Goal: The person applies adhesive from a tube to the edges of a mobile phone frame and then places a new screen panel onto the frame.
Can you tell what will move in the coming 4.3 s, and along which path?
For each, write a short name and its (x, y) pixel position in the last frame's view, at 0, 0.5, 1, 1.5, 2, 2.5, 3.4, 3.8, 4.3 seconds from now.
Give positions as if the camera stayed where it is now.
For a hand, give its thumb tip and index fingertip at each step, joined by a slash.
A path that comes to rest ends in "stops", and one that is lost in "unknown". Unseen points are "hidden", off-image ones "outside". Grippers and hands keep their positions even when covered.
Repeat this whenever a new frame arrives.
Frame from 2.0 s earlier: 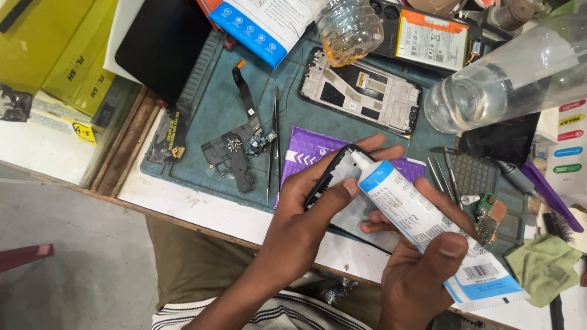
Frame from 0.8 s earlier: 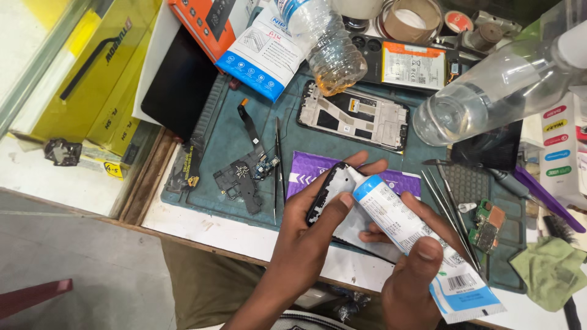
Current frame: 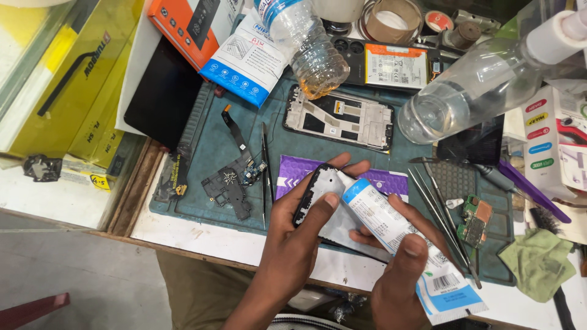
white and blue adhesive tube: (404, 238) (399, 241) (396, 244) (400, 247) (405, 251) (406, 253) (410, 257) stops
right hand: (419, 244)/(397, 206) (413, 240)/(399, 205) (407, 235)/(398, 206) (407, 237)/(403, 210) (410, 240)/(407, 212) (413, 237)/(409, 212) (416, 241)/(413, 217) (414, 243)/(416, 219) (421, 240)/(423, 220)

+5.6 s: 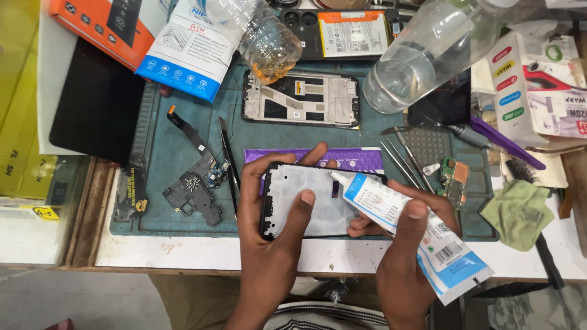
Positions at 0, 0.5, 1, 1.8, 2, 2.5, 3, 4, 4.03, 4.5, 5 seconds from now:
white and blue adhesive tube: (411, 225) (407, 226) (407, 221) (403, 217) (431, 228) (418, 224) (411, 216) (406, 216) stops
right hand: (416, 200)/(395, 191) (409, 197)/(395, 188) (406, 193)/(397, 186) (412, 198)/(404, 191) (426, 203)/(414, 188) (390, 204)/(398, 190) (379, 201)/(394, 193) (378, 196)/(388, 196) (378, 195)/(388, 196) (381, 196)/(390, 200) (382, 194)/(390, 207)

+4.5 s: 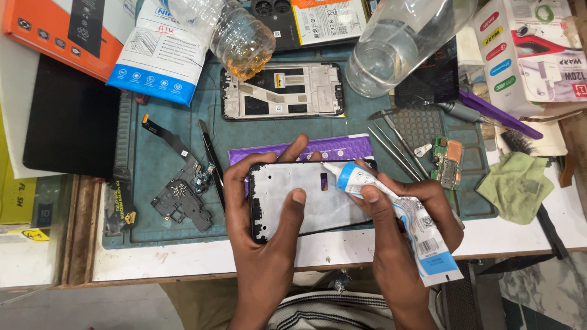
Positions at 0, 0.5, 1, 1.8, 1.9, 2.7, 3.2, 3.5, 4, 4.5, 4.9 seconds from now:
white and blue adhesive tube: (401, 208) (398, 209) (396, 210) (396, 208) (395, 208) (433, 199) (413, 199) (376, 210) (369, 213) (381, 191) (359, 201)
silver-backed phone screen panel with black edges: (313, 199) (312, 199) (312, 200) (309, 199) (309, 199) (314, 190) (308, 216) stops
left hand: (302, 190)/(274, 164) (302, 190)/(274, 164) (302, 192)/(275, 164) (297, 192)/(271, 163) (297, 190)/(269, 163) (314, 188)/(221, 146) (343, 227)/(288, 173) (363, 224)/(363, 208) (357, 256)/(347, 241) (354, 255)/(353, 246) (345, 253)/(346, 258)
right hand: (371, 189)/(382, 192) (372, 188)/(381, 199) (367, 190)/(377, 198) (368, 186)/(380, 199) (367, 186)/(380, 199) (483, 195)/(419, 165) (444, 191)/(399, 181) (387, 228)/(372, 187) (369, 237)/(372, 233) (369, 216)/(372, 219) (354, 241)/(356, 244)

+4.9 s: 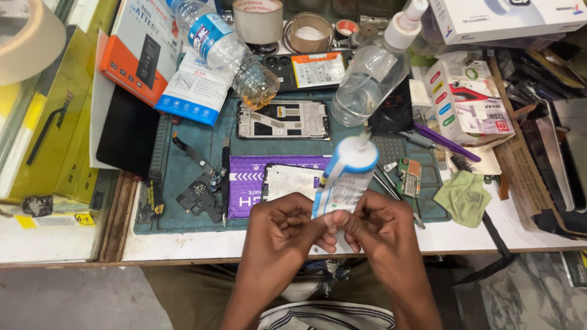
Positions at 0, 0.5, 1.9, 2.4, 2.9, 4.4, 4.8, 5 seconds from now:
white and blue adhesive tube: (343, 185) (358, 209) (335, 211) (335, 198) (349, 211) (358, 197) (351, 194) (349, 193)
left hand: (332, 220)/(333, 225) (327, 221)/(326, 226) (322, 221)/(319, 220) (314, 221)/(320, 222) (341, 235)/(339, 231) (300, 224)/(248, 145) stops
right hand: (339, 218)/(340, 222) (337, 222)/(344, 213) (335, 223)/(348, 231) (342, 231)/(370, 223) (348, 242)/(355, 210) (350, 191)/(361, 184) (343, 184)/(354, 179) (341, 182)/(352, 177)

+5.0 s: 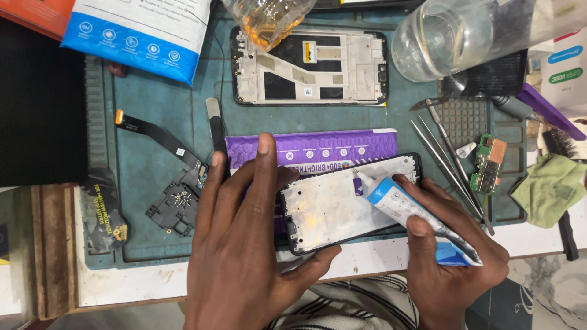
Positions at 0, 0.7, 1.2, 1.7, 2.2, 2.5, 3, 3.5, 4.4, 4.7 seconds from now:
white and blue adhesive tube: (418, 217) (415, 212) (417, 212) (417, 213) (419, 211) (421, 210) (425, 209) (431, 210) (444, 209) (445, 207)
left hand: (332, 252)/(253, 139) (331, 252)/(261, 142) (330, 252)/(263, 140) (331, 251)/(274, 142) (328, 251)/(276, 144) (327, 252)/(275, 145) (326, 250)/(275, 145) (325, 250)/(275, 144) (328, 254)/(276, 152) (326, 252)/(275, 154)
right hand: (411, 205)/(419, 181) (410, 202)/(415, 181) (413, 196)/(415, 179) (417, 195)/(420, 181) (420, 197)/(426, 182) (423, 195)/(429, 183) (431, 194)/(436, 179) (437, 191)/(438, 183) (450, 193)/(454, 177) (453, 190)/(458, 173)

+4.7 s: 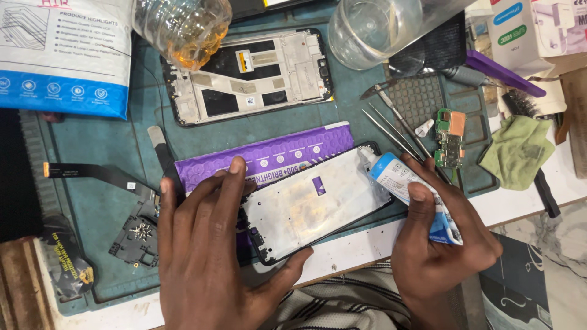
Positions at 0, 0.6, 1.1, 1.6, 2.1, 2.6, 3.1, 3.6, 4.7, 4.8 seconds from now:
white and blue adhesive tube: (415, 192) (423, 189) (419, 189) (455, 208) (379, 163) (350, 166) (303, 190) (324, 209) (317, 215) (315, 220)
silver-backed phone screen panel with black edges: (312, 203) (315, 201) (316, 206) (301, 244) (323, 221) (313, 259) (317, 263) (315, 229) stops
left hand: (304, 253)/(231, 165) (310, 253)/(235, 162) (309, 251)/(237, 170) (318, 276)/(216, 244) (360, 270)/(300, 315) outside outside (279, 272)/(145, 213) (274, 272)/(134, 222) (273, 271)/(135, 222)
right hand: (420, 174)/(423, 156) (432, 171)/(430, 156) (428, 176)/(432, 158) (467, 208)/(447, 177) (379, 167)/(357, 126) (352, 168)/(321, 130) (301, 203)/(264, 163) (304, 222)/(288, 190) (301, 218)/(287, 194) (296, 222)/(282, 198)

